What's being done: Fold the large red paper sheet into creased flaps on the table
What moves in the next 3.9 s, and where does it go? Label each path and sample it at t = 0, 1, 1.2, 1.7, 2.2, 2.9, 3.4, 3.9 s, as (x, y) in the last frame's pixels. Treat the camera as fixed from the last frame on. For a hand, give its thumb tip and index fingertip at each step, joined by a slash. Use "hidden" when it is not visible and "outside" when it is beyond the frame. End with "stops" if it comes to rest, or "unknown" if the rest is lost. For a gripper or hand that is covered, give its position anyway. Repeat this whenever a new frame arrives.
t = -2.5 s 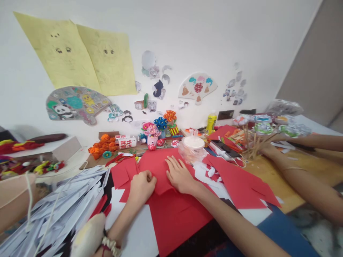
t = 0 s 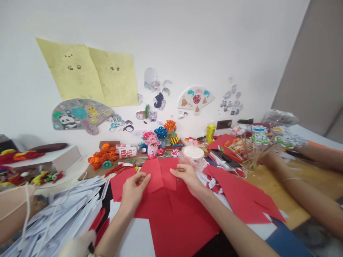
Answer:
small red paper piece: (162, 175) (159, 173) (159, 173) (158, 171) (157, 180) (164, 186) (166, 191) (168, 191)
left hand: (153, 175)/(150, 181) (150, 173)/(149, 178) (149, 173)/(148, 178) (151, 172)/(149, 177) (154, 174)/(152, 182) (166, 187)/(161, 196) (167, 196)/(165, 194) (161, 181)/(160, 184)
right hand: (170, 171)/(177, 174) (168, 174)/(177, 176) (169, 173)/(176, 176) (169, 172)/(171, 176) (166, 180)/(164, 188) (168, 184)/(172, 185) (167, 188)/(169, 188) (168, 174)/(169, 171)

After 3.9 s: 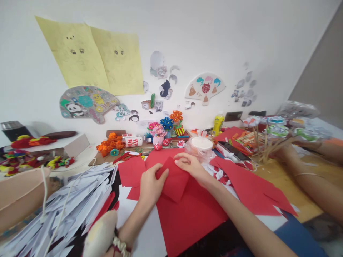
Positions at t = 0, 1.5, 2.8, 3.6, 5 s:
right hand: (175, 163)/(175, 161) (173, 165)/(174, 167) (175, 163)/(176, 174) (176, 163)/(175, 172) (175, 164)/(178, 174)

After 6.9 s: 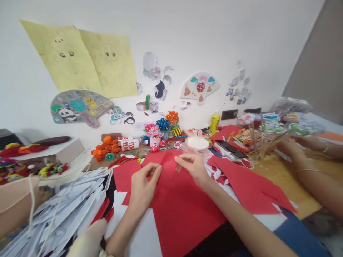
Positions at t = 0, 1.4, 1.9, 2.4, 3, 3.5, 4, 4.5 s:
small red paper piece: (168, 171) (166, 173) (170, 186) (156, 178) (161, 171) (165, 172) (159, 180) (161, 184)
left hand: (162, 168)/(162, 173) (152, 165)/(153, 174) (163, 170)/(159, 176) (148, 163)/(143, 168) (152, 164)/(149, 164) (164, 183)/(164, 169) (151, 165)/(152, 169) (157, 168)/(156, 167)
right hand: (175, 158)/(176, 167) (174, 159)/(173, 164) (167, 177)/(170, 184) (174, 180)/(176, 187) (170, 165)/(173, 173) (171, 164)/(177, 172) (168, 169)/(172, 174) (169, 175)/(171, 179)

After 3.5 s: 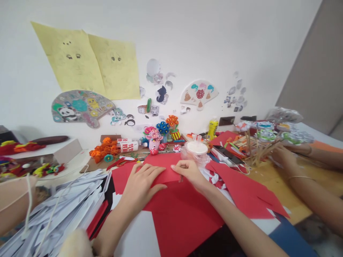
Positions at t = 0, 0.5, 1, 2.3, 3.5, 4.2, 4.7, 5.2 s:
small red paper piece: (166, 174) (160, 182) (162, 186) (165, 174) (163, 175) (176, 198) (157, 181) (159, 167)
left hand: (165, 186)/(165, 172) (153, 167)/(154, 172) (159, 171)/(157, 169) (163, 176)/(163, 174) (155, 171)/(152, 177) (169, 177)/(168, 184) (148, 165)/(147, 170) (147, 161)/(146, 165)
right hand: (172, 166)/(177, 175) (170, 172)/(173, 177) (170, 178)/(172, 182) (169, 174)/(171, 166) (173, 168)/(173, 170) (171, 182)/(176, 187) (174, 181)/(175, 187) (171, 166)/(169, 161)

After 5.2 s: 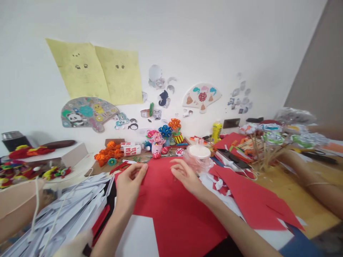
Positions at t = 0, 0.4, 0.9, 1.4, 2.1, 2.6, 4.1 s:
small red paper piece: (159, 172) (164, 181) (166, 208) (166, 188) (162, 185) (168, 183) (169, 209)
left hand: (147, 166)/(146, 169) (159, 179)/(159, 182) (164, 192)/(163, 197) (149, 192)/(146, 197) (158, 176)/(156, 185) (172, 193)/(171, 171) (169, 185)/(167, 189)
right hand: (172, 171)/(170, 165) (169, 176)/(170, 179) (167, 183)/(167, 180) (174, 171)/(175, 170) (170, 179)/(169, 176) (170, 177)/(179, 182) (170, 188)/(170, 192)

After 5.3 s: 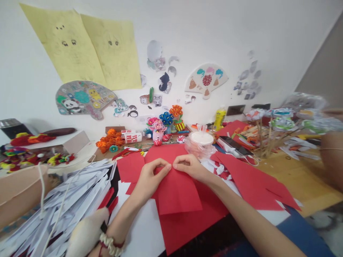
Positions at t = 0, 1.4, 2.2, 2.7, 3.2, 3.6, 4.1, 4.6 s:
small red paper piece: (177, 191) (172, 177) (170, 175) (168, 175) (162, 176) (129, 153) (124, 165) hidden
red paper strip: hidden hidden hidden hidden (177, 172) (179, 173) (156, 159) (136, 168)
left hand: (171, 166)/(171, 171) (163, 170)/(160, 177) (166, 175)/(160, 186) (163, 178)/(159, 187) (159, 175)/(153, 185) (126, 157)/(126, 163) (151, 158)/(151, 162) (138, 165)/(140, 159)
right hand: (173, 166)/(173, 171) (174, 162)/(175, 150) (177, 161)/(173, 157) (174, 167)/(173, 157) (174, 167)/(174, 160) (177, 162)/(177, 162) (160, 138)/(160, 135) (166, 172)/(166, 161)

